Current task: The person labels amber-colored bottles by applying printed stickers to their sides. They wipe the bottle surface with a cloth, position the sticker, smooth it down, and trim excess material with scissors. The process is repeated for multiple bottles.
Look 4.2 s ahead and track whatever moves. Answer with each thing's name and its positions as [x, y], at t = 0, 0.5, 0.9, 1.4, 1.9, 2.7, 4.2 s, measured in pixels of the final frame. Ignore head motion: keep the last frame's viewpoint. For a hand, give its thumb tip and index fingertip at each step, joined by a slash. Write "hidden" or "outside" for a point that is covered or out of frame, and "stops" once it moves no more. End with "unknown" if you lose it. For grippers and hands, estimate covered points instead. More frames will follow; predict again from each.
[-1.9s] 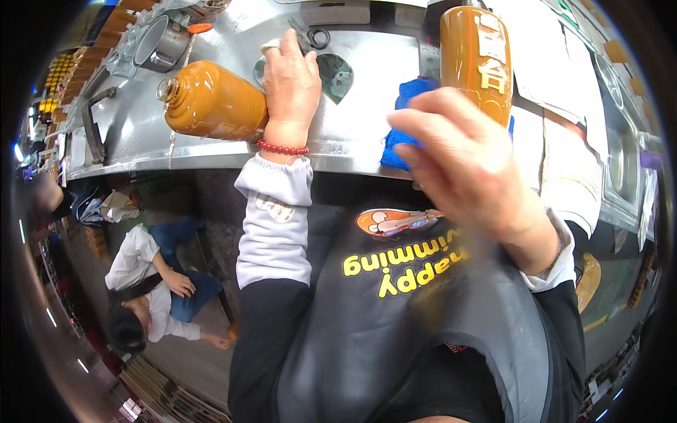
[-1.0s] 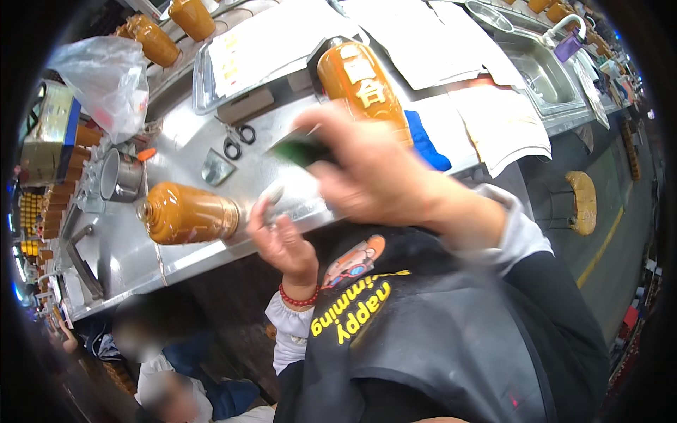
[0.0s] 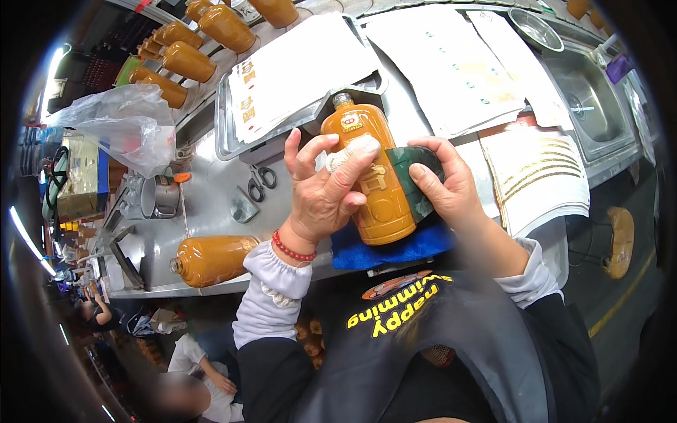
amber bottle with gold characters: [369, 171] [366, 166] [364, 168] [361, 179] [356, 188] [351, 177] [368, 168]
dark green squeegee card: [416, 178] [419, 152] [383, 132] hidden hidden hidden hidden
wide gold decal with green round logo: hidden hidden hidden hidden [445, 25] [479, 8] [544, 70]
left hand: [371, 197]/[376, 148] [404, 241]/[403, 195] [391, 235]/[331, 180] [385, 235]/[330, 190] [385, 243]/[325, 199] [379, 235]/[318, 186] [349, 225]/[321, 160]
right hand: [411, 169]/[408, 145] [413, 165]/[411, 143] [383, 144]/[370, 127] [463, 35]/[468, 30] [455, 17]/[461, 16] outside [554, 41]/[563, 44]

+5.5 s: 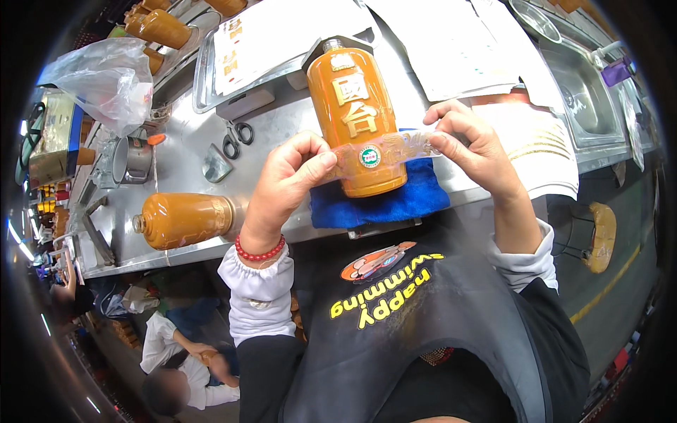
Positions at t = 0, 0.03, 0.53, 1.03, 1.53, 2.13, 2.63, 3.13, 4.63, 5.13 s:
wide gold decal with green round logo: [370, 157] [370, 156] [372, 156] [371, 156] [372, 157] [371, 156] [372, 155] [358, 151] [350, 161] [369, 152]
left hand: [331, 159]/[328, 164] [331, 158]/[328, 164] [335, 155]/[329, 162] [333, 154]/[323, 156] [358, 156]/[316, 126] [359, 156]/[316, 123] [362, 185]/[316, 120] [385, 195]/[382, 160] [380, 189]/[326, 135] [381, 190]/[356, 144]
right hand: [430, 144]/[437, 146] [430, 143]/[437, 146] [426, 143]/[433, 146] [429, 131]/[427, 111] [398, 179]/[387, 143] [404, 187]/[389, 157] [404, 188]/[388, 156] [418, 180]/[395, 153] [404, 187]/[395, 150] [399, 192]/[390, 152]

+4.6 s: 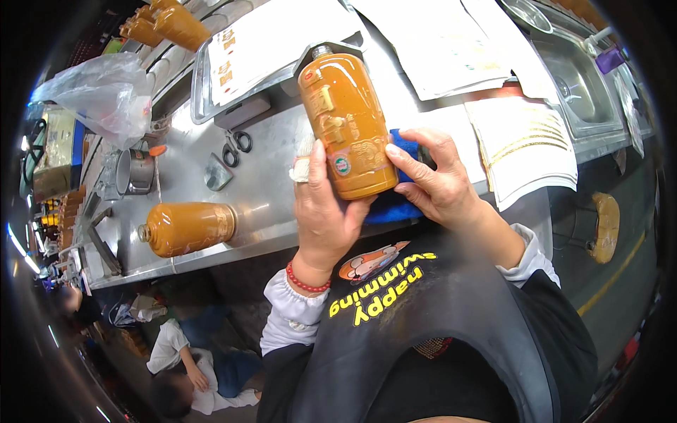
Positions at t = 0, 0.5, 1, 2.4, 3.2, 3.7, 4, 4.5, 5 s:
dark green squeegee card: hidden hidden hidden [436, 141] [415, 153] [393, 140] [411, 101] [368, 155] [415, 146]
wide gold decal with green round logo: [345, 164] [363, 154] [365, 153] [371, 153] [357, 157] [348, 159] [351, 157] [338, 162] [366, 155]
left hand: [376, 190]/[320, 139] [377, 191]/[349, 147] [379, 190]/[356, 148] [371, 191]/[354, 149] [369, 187]/[390, 153] [368, 186]/[319, 132] [368, 188]/[318, 131] [370, 187]/[313, 133] [372, 192]/[339, 139]
right hand: [400, 186]/[389, 151] [395, 192]/[383, 153] [393, 194]/[385, 149] [423, 131]/[413, 114] [411, 138]/[410, 121] [393, 145]/[388, 124] [387, 118]/[392, 105] [388, 166]/[383, 153] [401, 136]/[402, 127]

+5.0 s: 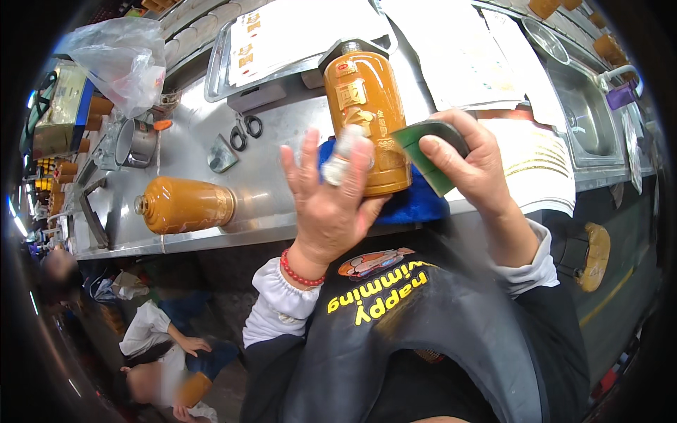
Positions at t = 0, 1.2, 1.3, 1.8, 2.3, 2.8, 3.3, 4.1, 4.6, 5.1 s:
dark green squeegee card: [429, 151] [390, 160] [389, 153] [422, 155] [378, 151] [442, 149] [415, 167] hidden hidden hidden
wide gold decal with green round logo: [379, 154] [378, 154] [378, 154] [386, 149] [391, 149] [397, 150] [382, 150] [388, 153] stops
left hand: [378, 193]/[357, 135] [367, 191]/[321, 134] [371, 191]/[322, 131] [381, 190]/[331, 129] [389, 186]/[335, 129] [377, 193]/[331, 132] [385, 210]/[369, 164] [440, 216]/[449, 210] [472, 164]/[471, 138] [471, 141]/[458, 138]
right hand: [418, 139]/[419, 131] [406, 196]/[386, 171] [410, 169]/[395, 143] [418, 140]/[418, 131] [377, 138]/[372, 105] [441, 130]/[438, 120] [411, 157]/[407, 138] [525, 181]/[517, 166] [521, 146]/[513, 128] [513, 142]/[501, 126]

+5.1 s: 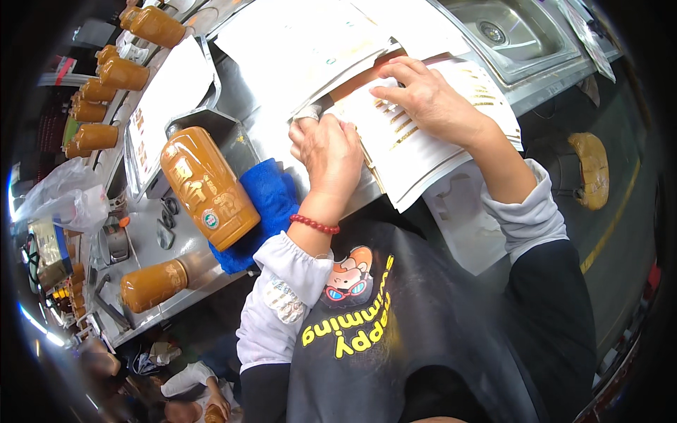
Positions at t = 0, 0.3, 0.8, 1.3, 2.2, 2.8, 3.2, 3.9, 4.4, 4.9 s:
wide gold decal with green round logo: [210, 219] [210, 219] [223, 209] [206, 220] [220, 209] [227, 204] [227, 205] [231, 204] [239, 199] [241, 196]
thin gold decal strip: [370, 163] [368, 160] [315, 186] [263, 244] [258, 222] [259, 224] [261, 221] [275, 215] [282, 208] [285, 204]
left hand: [349, 127]/[337, 130] [351, 137]/[341, 132] [245, 235]/[202, 219] [244, 260]/[240, 255] [234, 231]/[220, 229] [225, 261]/[215, 249] [245, 254]/[233, 240] [250, 251]/[257, 251] [254, 242]/[264, 247] [256, 236]/[266, 243]
right hand: [400, 103]/[377, 93] [369, 116]/[359, 109] [314, 188]/[317, 185] [255, 250]/[249, 246] [253, 225]/[260, 216] [257, 225]/[264, 215] [258, 225]/[268, 215] [278, 222]/[292, 201] [281, 219]/[305, 198] [285, 216]/[308, 195]

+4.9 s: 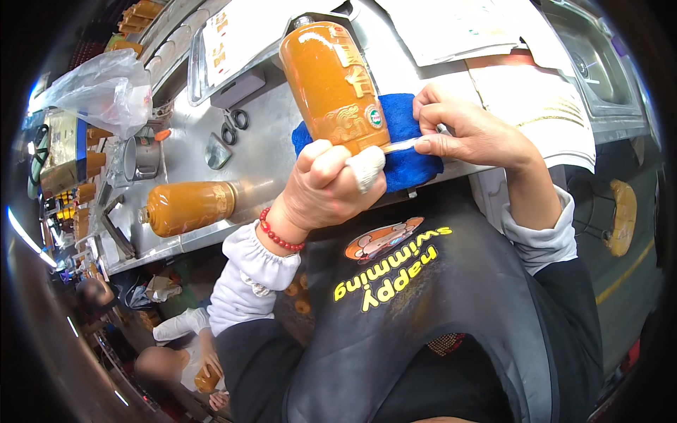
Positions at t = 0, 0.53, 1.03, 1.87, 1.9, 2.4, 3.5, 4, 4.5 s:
wide gold decal with green round logo: [372, 116] [357, 120] [346, 125] [335, 128] [335, 128] [343, 119] [335, 124] [341, 122] [336, 122]
thin gold decal strip: [398, 146] [389, 148] [386, 149] [388, 146] [390, 146] [384, 149] [388, 146] [385, 146] [390, 150]
left hand: [360, 170]/[375, 180] [356, 177]/[370, 182] [358, 160]/[337, 136] [350, 174]/[353, 169] [349, 179]/[357, 177] [358, 161]/[352, 148] [347, 182]/[358, 181] [361, 161]/[321, 118] [347, 156]/[298, 114]
right hand: [416, 153]/[439, 142] [419, 150]/[438, 140] [424, 150]/[434, 139] [431, 145]/[443, 140] [434, 144]/[445, 140] [423, 145]/[436, 140] [420, 138]/[436, 134] [418, 137]/[428, 131] [437, 143]/[451, 142]

